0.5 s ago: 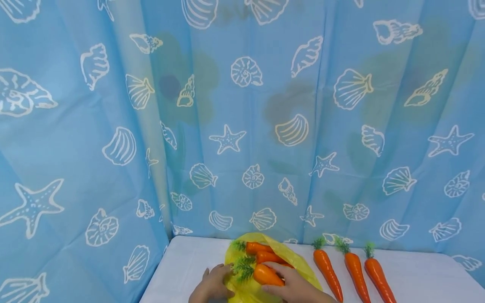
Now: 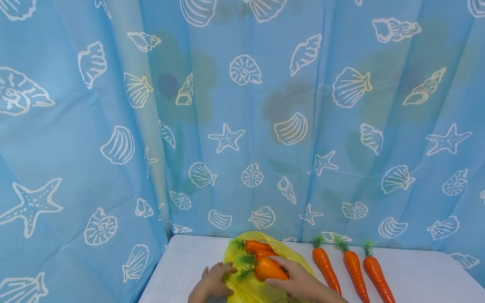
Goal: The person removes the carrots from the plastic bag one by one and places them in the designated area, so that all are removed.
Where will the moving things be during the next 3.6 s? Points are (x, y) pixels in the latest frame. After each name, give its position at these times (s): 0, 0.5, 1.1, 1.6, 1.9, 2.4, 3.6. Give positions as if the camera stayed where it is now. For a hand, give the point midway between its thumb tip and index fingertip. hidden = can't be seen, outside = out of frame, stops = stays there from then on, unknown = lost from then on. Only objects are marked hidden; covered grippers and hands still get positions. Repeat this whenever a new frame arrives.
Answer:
orange carrot with green top: (274, 270) (288, 257) (313, 249) (333, 249) (343, 249) (363, 250) (397, 249)
right hand: (268, 261) (282, 249) (305, 240) (323, 241) (333, 242) (354, 241) (387, 241)

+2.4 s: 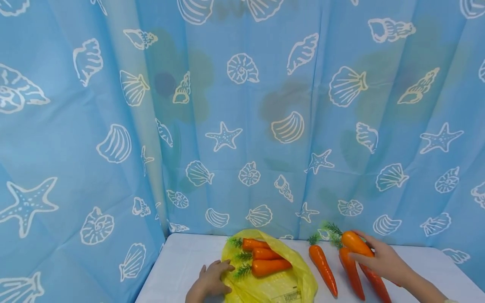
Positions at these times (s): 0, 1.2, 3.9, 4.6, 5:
orange carrot with green top: (358, 247) (392, 245) hidden (393, 272) (393, 272)
right hand: (349, 238) (381, 238) unknown

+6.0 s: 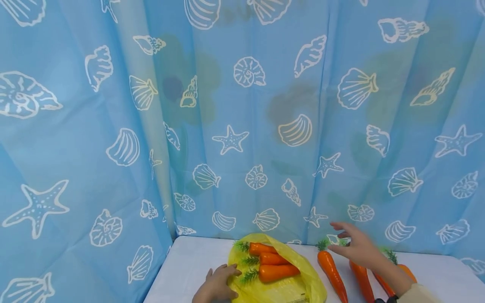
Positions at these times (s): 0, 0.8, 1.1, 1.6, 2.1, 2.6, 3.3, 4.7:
right hand: (327, 231) (303, 237) (295, 242) (284, 248) (274, 253) (275, 255) (279, 254) (275, 253)

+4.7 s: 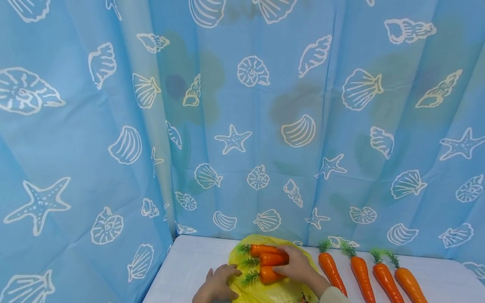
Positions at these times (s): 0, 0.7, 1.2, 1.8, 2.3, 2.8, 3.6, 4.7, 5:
orange carrot with green top: (272, 274) (270, 277) (269, 279) (268, 288) (267, 289) (267, 283) (275, 276) (309, 269) (317, 270)
right hand: (276, 254) (268, 263) (266, 275) (265, 286) (260, 285) (261, 279) (267, 272) (300, 260) (308, 261)

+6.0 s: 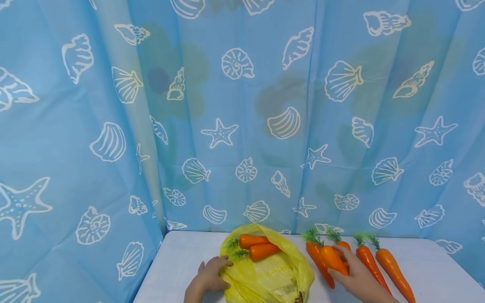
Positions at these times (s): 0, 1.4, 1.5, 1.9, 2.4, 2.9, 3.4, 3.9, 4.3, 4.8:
orange carrot with green top: (335, 261) hidden hidden hidden hidden (344, 285) stops

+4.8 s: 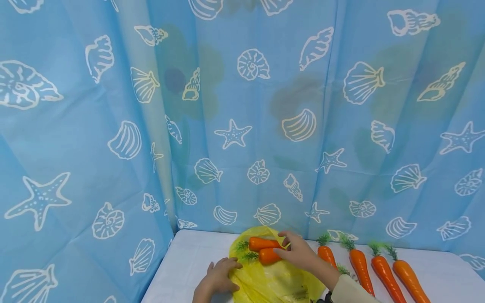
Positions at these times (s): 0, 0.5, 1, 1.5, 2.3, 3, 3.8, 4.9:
orange carrot with green top: (271, 256) (268, 256) (268, 256) (268, 256) (268, 266) (266, 274) (273, 273) (292, 264)
right hand: (277, 239) (273, 243) (270, 240) (268, 244) (268, 264) (264, 272) (270, 271) (287, 260)

